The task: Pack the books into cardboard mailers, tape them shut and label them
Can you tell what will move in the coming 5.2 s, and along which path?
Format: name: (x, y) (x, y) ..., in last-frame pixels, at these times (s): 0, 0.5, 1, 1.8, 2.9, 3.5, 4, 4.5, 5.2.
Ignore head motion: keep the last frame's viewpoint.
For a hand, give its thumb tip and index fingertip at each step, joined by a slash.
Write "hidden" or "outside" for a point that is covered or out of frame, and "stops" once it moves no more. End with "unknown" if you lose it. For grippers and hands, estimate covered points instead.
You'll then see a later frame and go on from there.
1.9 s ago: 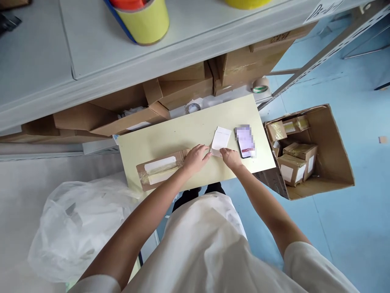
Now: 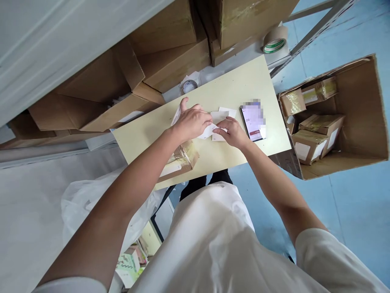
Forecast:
white adhesive label: (204, 126) (192, 117) (170, 151) outside outside outside outside (45, 270) (141, 177)
left hand: (210, 122)/(210, 127) (197, 107)/(198, 110) (179, 130)/(179, 118) (98, 262)/(111, 240) (94, 275)/(113, 253) (111, 267)/(124, 254) (110, 260)/(125, 252) (110, 240)/(122, 236) (98, 173)/(100, 176)
right hand: (213, 129)/(214, 133) (220, 129)/(216, 126) (191, 155)/(196, 121) (123, 245)/(99, 247) (136, 250)/(110, 255) (117, 267)/(119, 255) (116, 258)/(117, 247) (121, 238)/(127, 224) (177, 168)/(184, 168)

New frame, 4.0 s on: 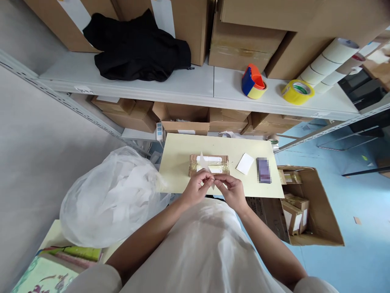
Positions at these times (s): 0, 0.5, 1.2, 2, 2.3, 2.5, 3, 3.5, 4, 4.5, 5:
white adhesive label: (205, 167) (212, 159) (228, 157) (236, 158) (229, 162) (222, 163) (214, 173) (209, 183) (210, 165) (209, 165) (211, 162)
label backing paper: hidden hidden (210, 150) (179, 117) hidden hidden hidden hidden hidden hidden hidden
left hand: (215, 179)/(214, 185) (217, 170)/(215, 175) (201, 143)/(198, 145) (180, 119)/(179, 114) (228, 170)/(221, 162) (225, 173)/(225, 175) (200, 176)/(198, 178) (195, 182)/(194, 184) (198, 166)/(198, 168) (197, 166)/(196, 166) (206, 172)/(209, 160)
right hand: (216, 181)/(211, 179) (218, 174)/(216, 172) (243, 160)/(241, 164) (247, 161)/(245, 164) (238, 160)/(237, 165) (232, 164)/(231, 170) (230, 177)/(229, 176) (222, 181)/(224, 184) (222, 165)/(222, 168) (220, 165)/(222, 165) (206, 171)/(210, 159)

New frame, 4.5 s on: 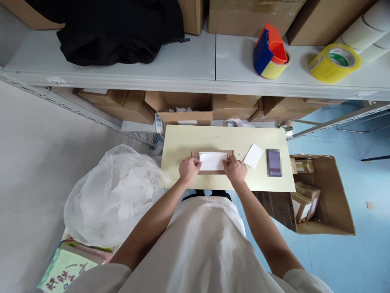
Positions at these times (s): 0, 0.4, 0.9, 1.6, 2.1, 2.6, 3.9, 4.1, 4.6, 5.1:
small taped cardboard mailer: (213, 162) (213, 162) (213, 162) (213, 164) (281, 186) (359, 208) hidden hidden hidden hidden
white adhesive label: (213, 161) (215, 158) (212, 160) (214, 161) (274, 182) (354, 204) hidden hidden hidden hidden
left hand: (200, 162)/(198, 162) (210, 169)/(212, 156) (196, 161)/(188, 149) (200, 165)/(193, 155) (267, 173)/(256, 163) (355, 188)/(344, 178) (166, 227)/(166, 220) (158, 246)/(159, 238) outside outside
right hand: (225, 161)/(228, 160) (209, 169)/(214, 155) (227, 166)/(237, 156) (230, 166)/(233, 161) (314, 201)/(302, 194) outside/(385, 234) (188, 209)/(180, 206) (180, 210)/(175, 209) (125, 275)/(121, 276) (80, 281)/(82, 269)

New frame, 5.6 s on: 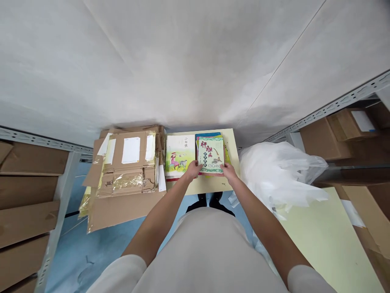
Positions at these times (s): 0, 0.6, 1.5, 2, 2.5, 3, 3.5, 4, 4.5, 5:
green book with red Chinese title: (211, 155) (210, 170) (355, 271) outside outside outside outside outside outside outside
left hand: (204, 165)/(201, 163) (201, 184)/(198, 179) (335, 266)/(324, 244) (361, 287)/(348, 271) (369, 275)/(351, 261) outside/(376, 284) outside outside/(372, 290) outside/(368, 292) outside/(365, 284)
right hand: (220, 165)/(218, 165) (221, 176)/(220, 175) outside outside outside outside outside outside outside outside

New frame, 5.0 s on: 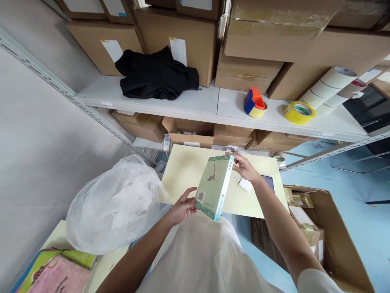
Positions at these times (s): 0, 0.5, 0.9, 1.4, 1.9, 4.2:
green book with red Chinese title: (214, 186) (208, 176) (211, 178) (203, 174) (186, 160) (181, 155)
red and blue tape dispenser: (255, 103) (255, 103) (255, 103) (255, 103) (255, 103) (264, 106)
left hand: (196, 199)/(197, 189) (189, 180)/(196, 177) (198, 181)/(200, 176) (191, 176)/(194, 174) (177, 166)/(178, 161) (261, 111)/(254, 103)
right hand: (228, 167)/(225, 157) (216, 160)/(216, 154) (226, 166)/(222, 160) (213, 181)/(212, 178) (192, 166)/(195, 164) (266, 109)/(265, 109)

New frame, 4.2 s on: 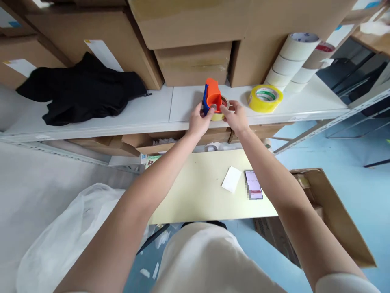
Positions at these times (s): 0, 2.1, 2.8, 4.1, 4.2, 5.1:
red and blue tape dispenser: (214, 100) (218, 187) stops
translucent white foam sheet: hidden hidden (95, 231) (163, 185) (170, 191) (177, 203)
left hand: (214, 106)/(207, 97) (100, 265)/(110, 260) (98, 227)/(95, 213) (128, 197)/(132, 194) (138, 199)/(140, 195) (169, 209)/(162, 193)
right hand: (219, 103)/(222, 101) (150, 228)/(150, 220) (91, 222)/(99, 220) (194, 187)/(197, 186) (199, 193)/(204, 189) (194, 212)/(190, 197)

